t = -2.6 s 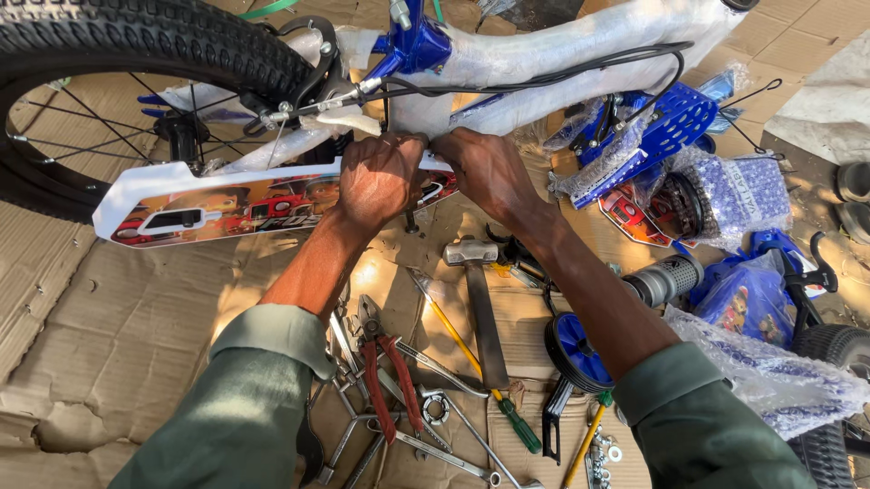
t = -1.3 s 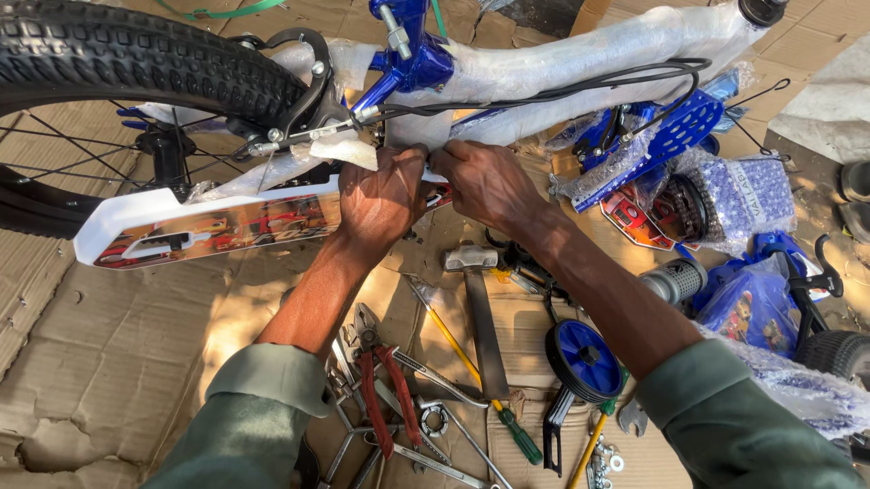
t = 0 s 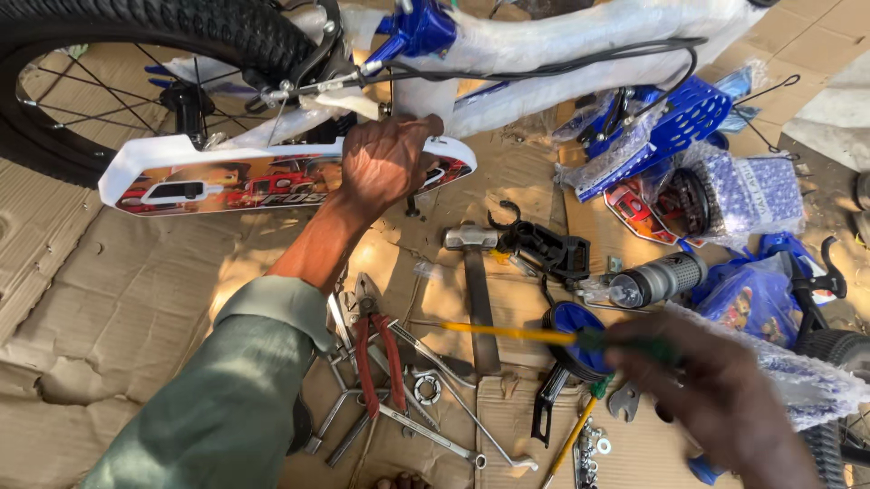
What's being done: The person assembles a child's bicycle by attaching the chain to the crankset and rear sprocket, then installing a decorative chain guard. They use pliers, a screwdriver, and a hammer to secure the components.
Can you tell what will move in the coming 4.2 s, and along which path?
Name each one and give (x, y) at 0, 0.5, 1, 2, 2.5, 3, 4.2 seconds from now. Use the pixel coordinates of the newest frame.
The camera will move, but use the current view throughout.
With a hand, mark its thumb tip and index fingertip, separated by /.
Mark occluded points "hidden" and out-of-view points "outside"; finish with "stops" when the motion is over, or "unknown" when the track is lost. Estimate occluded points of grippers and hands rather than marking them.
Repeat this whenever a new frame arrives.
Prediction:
yellow screwdriver with green handle: (544, 337) (649, 48) (602, 55) (602, 36) (628, 50) (619, 40) (602, 31)
right hand: (611, 363)/(605, 334) outside outside outside (689, 7)/outside (686, 25)/outside outside

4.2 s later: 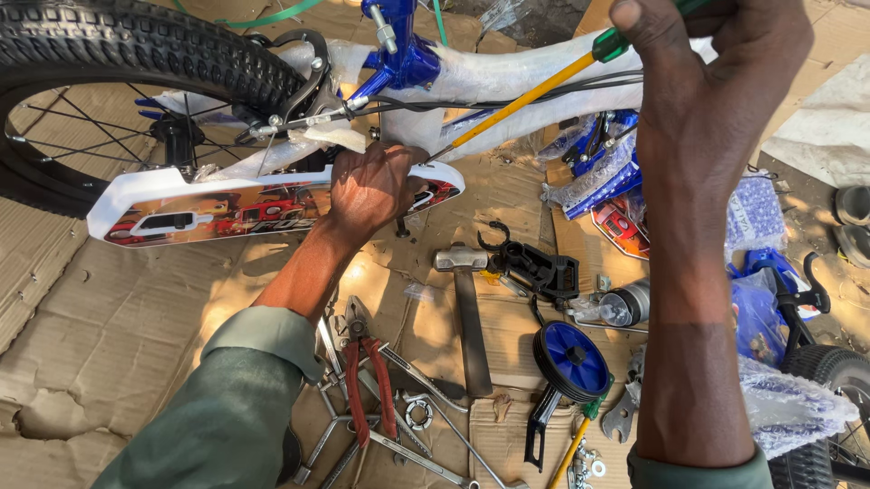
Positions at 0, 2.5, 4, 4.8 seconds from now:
yellow screwdriver with green handle: (571, 69) (525, 61) (570, 60) (556, 82)
right hand: (634, 20)/outside outside outside (626, 78)/(625, 41)

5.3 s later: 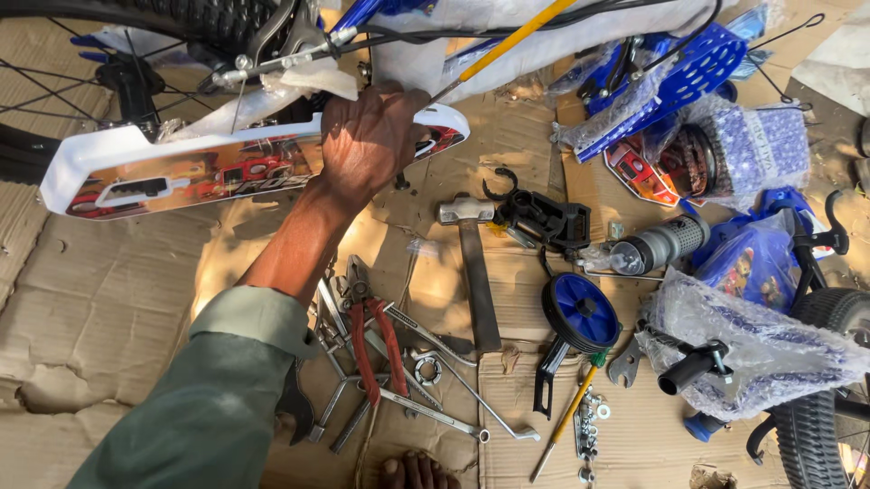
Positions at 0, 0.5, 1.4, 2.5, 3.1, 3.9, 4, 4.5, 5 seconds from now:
yellow screwdriver with green handle: outside outside outside (520, 284) stops
white chain guard with cartoon print: (245, 166) (245, 154) (246, 154) (247, 138) (275, 116) (243, 123) stops
wrapped blue child's bicycle frame with rear wheel: (405, 34) (405, 34) (405, 34) outside outside outside outside outside outside
black brake cable: (564, 18) (564, 18) (564, 18) (564, 18) (564, 18) (564, 18) (564, 18) (564, 18) outside
left hand: (418, 129)/(420, 99) (423, 121)/(423, 82) (422, 125)/(425, 94) (420, 95)/(429, 72) (50, 63)/(60, 64) (274, 32)/outside (231, 57)/outside (230, 56)/outside (226, 56)/outside

